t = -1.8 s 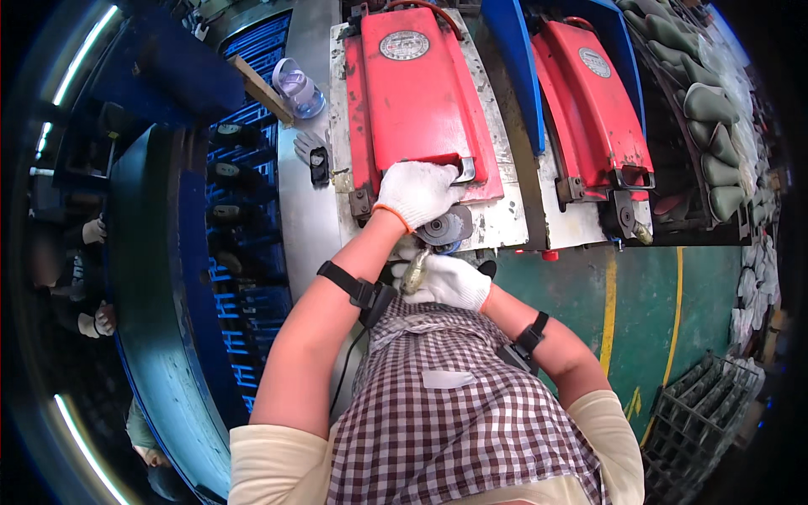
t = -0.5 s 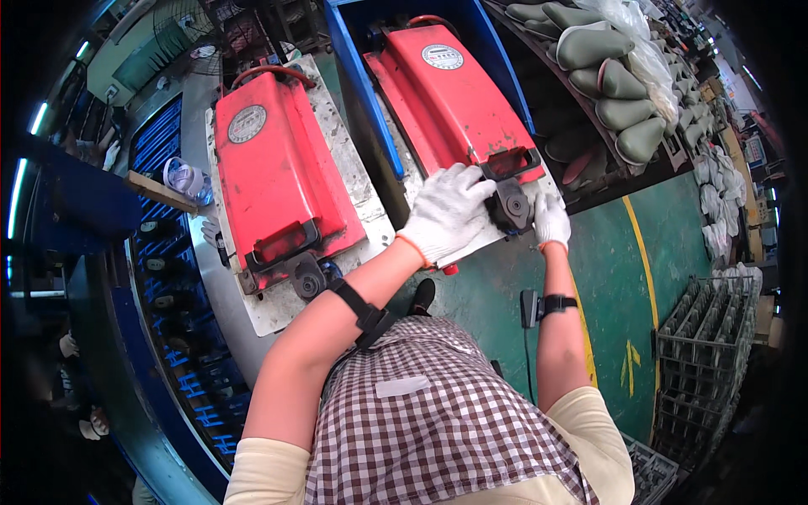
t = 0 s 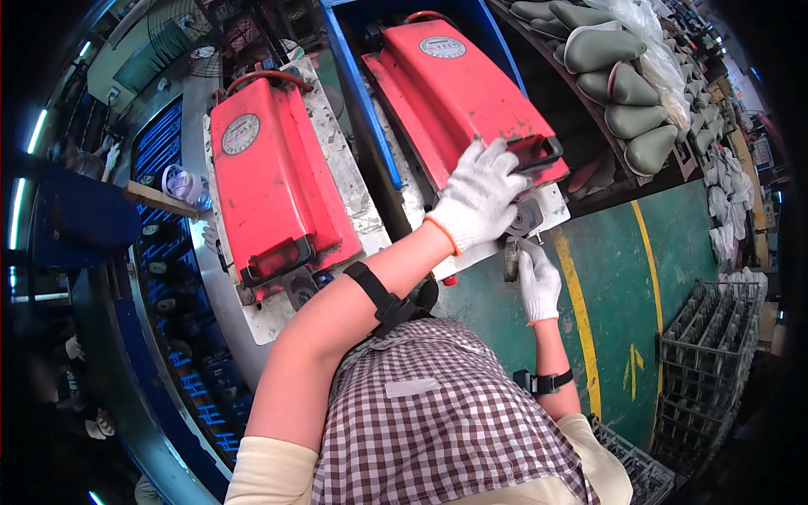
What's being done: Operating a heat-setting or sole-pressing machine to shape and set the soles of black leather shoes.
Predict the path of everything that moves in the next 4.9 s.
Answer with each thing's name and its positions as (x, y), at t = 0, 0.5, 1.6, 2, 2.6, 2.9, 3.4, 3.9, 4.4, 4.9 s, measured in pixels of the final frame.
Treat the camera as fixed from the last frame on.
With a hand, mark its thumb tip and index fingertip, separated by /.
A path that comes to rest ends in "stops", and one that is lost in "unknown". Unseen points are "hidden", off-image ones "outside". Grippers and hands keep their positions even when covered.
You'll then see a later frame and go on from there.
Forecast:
red press lid: (465, 98) (515, 20) outside stops
black leather shoe on last: hidden (460, 133) (372, 291) (351, 308) (281, 311) (276, 315) (275, 320) (273, 328) (257, 329) (241, 342)
left hand: (509, 204)/(519, 182) (489, 33)/(493, 15) (331, 301)/(316, 219) (298, 308)/(278, 256) (217, 274)/(228, 259) (215, 283)/(225, 273) (213, 291)/(221, 280) (197, 304)/(208, 283) (209, 308)/(230, 281) (220, 376)/(253, 324)
right hand: (519, 252)/(521, 237) (457, 149)/(477, 119) (429, 292)/(406, 295) (402, 300)/(381, 303) (328, 306)/(299, 337) (320, 308)/(289, 337) (323, 312)/(295, 338) (329, 307)/(304, 332) (306, 310)/(283, 317) (286, 322)/(276, 311)

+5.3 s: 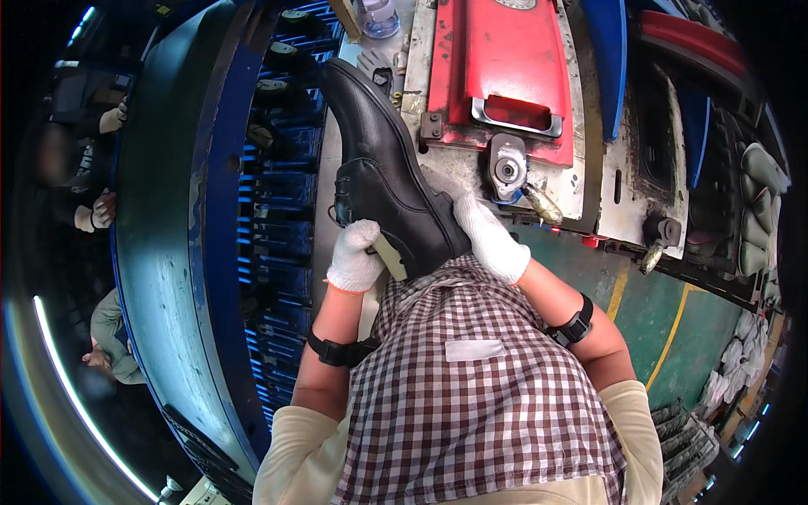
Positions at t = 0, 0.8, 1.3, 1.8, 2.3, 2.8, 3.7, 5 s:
red press lid: (701, 48) (701, 48) (701, 48) (701, 48) (701, 48) (701, 48) (701, 48) (758, 119)
black leather shoe on last: (389, 179) (336, 203) (267, 190) (279, 173) (279, 173) (279, 173) hidden hidden
black leather shoe on last: hidden hidden hidden (257, 290) (266, 289) (306, 268) (671, 168) (672, 149)
left hand: (370, 224)/(387, 214) (316, 208)/(324, 202) (257, 178)/(245, 184) (271, 231)/(252, 244) (244, 288)/(255, 284) (303, 286)/(303, 280) (672, 116)/(645, 91) unknown
right hand: (461, 190)/(422, 178) (452, 182)/(451, 153) (517, 176)/(514, 155) (521, 175)/(519, 157) (534, 173)/(528, 156) (522, 169)/(520, 154) (659, 212)/(663, 185) (671, 176)/(690, 174)

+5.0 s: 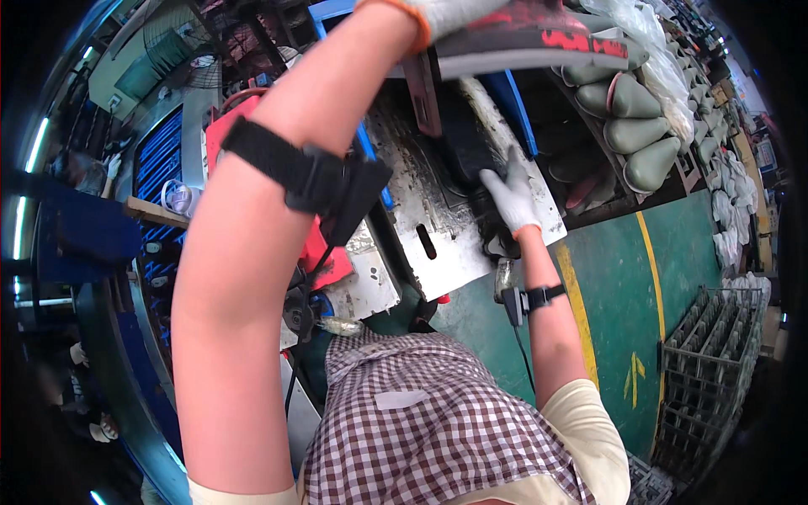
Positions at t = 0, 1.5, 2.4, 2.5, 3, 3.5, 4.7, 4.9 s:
red press lid: (518, 32) (454, 122) stops
press latch with taped lever: (328, 322) (328, 322) (306, 333) (302, 335) (297, 340) (299, 336) (297, 338) (294, 341)
left hand: outside (366, 267)/(373, 245) (331, 269)/(316, 264) stops
right hand: (483, 174)/(511, 147) (467, 265)/(459, 272) (342, 307)/(346, 287) (342, 308)/(347, 287) (342, 309)/(344, 292) stops

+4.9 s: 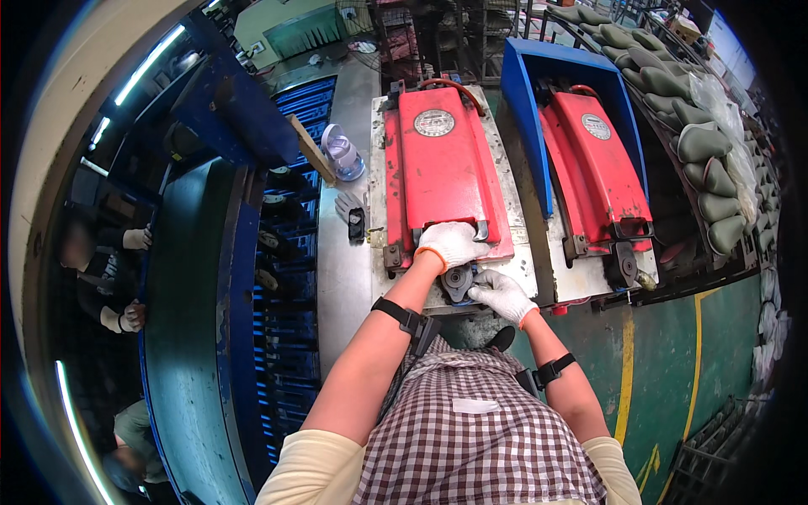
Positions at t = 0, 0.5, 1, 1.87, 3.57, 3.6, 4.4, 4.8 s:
red press lid: (441, 170) (441, 170) (439, 171) (467, 133) (425, 142) stops
press latch with taped lever: (465, 285) (464, 287) (460, 302) (444, 287) stops
black leather shoe on last: hidden hidden hidden (451, 200) (424, 310) (426, 310) (444, 322) (424, 308)
left hand: (486, 251)/(466, 243) (486, 252)/(466, 242) (486, 252)/(465, 243) (471, 124)/(469, 82) (385, 286)/(375, 235) (393, 289)/(375, 234) (429, 306)/(410, 261) (365, 251)/(365, 241)
right hand: (471, 292)/(473, 286) (471, 293)/(473, 287) (455, 299)/(457, 323) (456, 221)/(463, 208) (492, 330)/(463, 316) (493, 329)/(464, 317) (498, 334)/(472, 326) (479, 304)/(441, 314)

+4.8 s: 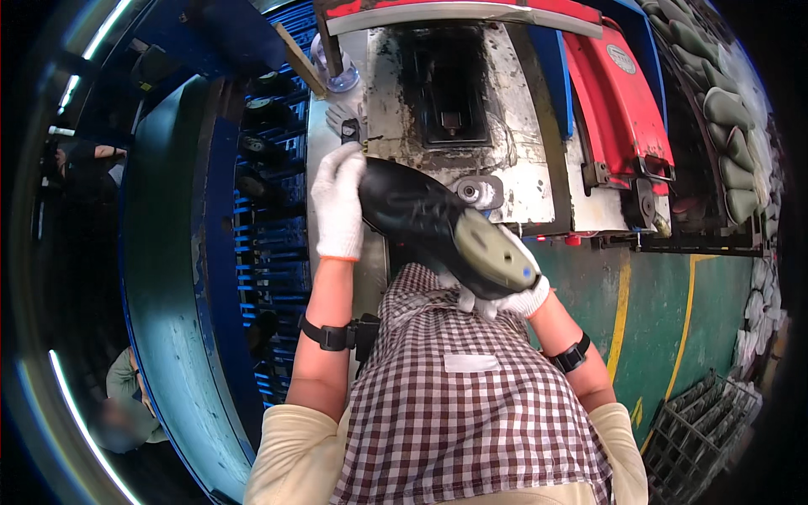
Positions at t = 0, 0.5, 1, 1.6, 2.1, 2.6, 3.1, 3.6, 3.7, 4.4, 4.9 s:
red press lid: (461, 6) (461, 6) (461, 6) (461, 6) (461, 6) (461, 6) (461, 6) (461, 6) (461, 6) (461, 6) (472, 40)
black leather shoe on last: (439, 227) (421, 219) (403, 220) (332, 211) (270, 219) (259, 203) (259, 203) (259, 203) (259, 203) hidden hidden
black leather shoe on last: hidden hidden hidden hidden hidden (265, 321) (267, 321) (341, 234) (371, 184) (445, 79) (456, 93)
left hand: (359, 160)/(358, 149) (342, 161)/(333, 151) (344, 183)/(378, 174) (343, 238)/(359, 222) (263, 228)/(256, 230) (265, 279)/(266, 284) (247, 325)/(254, 322) (323, 270)/(344, 246) (347, 235)/(360, 214) outside outside
right hand: (495, 228)/(450, 237) (473, 217)/(422, 225) (469, 213)/(425, 231) (407, 222)/(402, 199) (464, 186)/(463, 176) (470, 187)/(467, 177) (469, 186)/(465, 174) (428, 214)/(420, 184) (412, 217)/(406, 175) (431, 110)/(445, 82) (519, 170)/(518, 163)

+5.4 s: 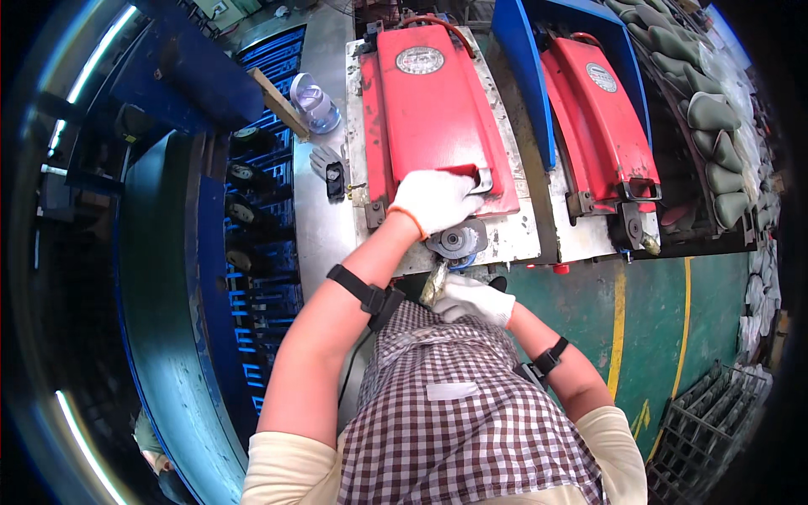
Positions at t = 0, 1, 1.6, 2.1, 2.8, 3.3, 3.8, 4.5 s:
red press lid: (606, 124) (606, 124) (606, 124) (619, 106) (679, 74) (638, 62) stops
press latch with taped lever: (443, 266) (496, 242) (496, 242) (496, 242) (496, 242) (496, 242) hidden hidden
press latch with taped lever: (643, 237) (643, 237) (630, 239) (626, 247) stops
black leather shoe on last: hidden hidden hidden hidden (603, 157) (523, 232) (478, 269) (455, 261)
left hand: (478, 202)/(459, 198) (470, 175)/(465, 169) (623, 219)/(636, 197) (657, 187)/(665, 178) (677, 77)/(659, 29) (500, 162)/(485, 124) (483, 252)/(460, 182) (383, 184)/(391, 167)
right hand: (447, 287)/(432, 283) (641, 222)/(643, 214) (636, 239)/(639, 237) (626, 230)/(631, 221) (626, 154)/(622, 147) (578, 261)/(537, 244) (515, 277)/(485, 278) (517, 261)/(471, 270)

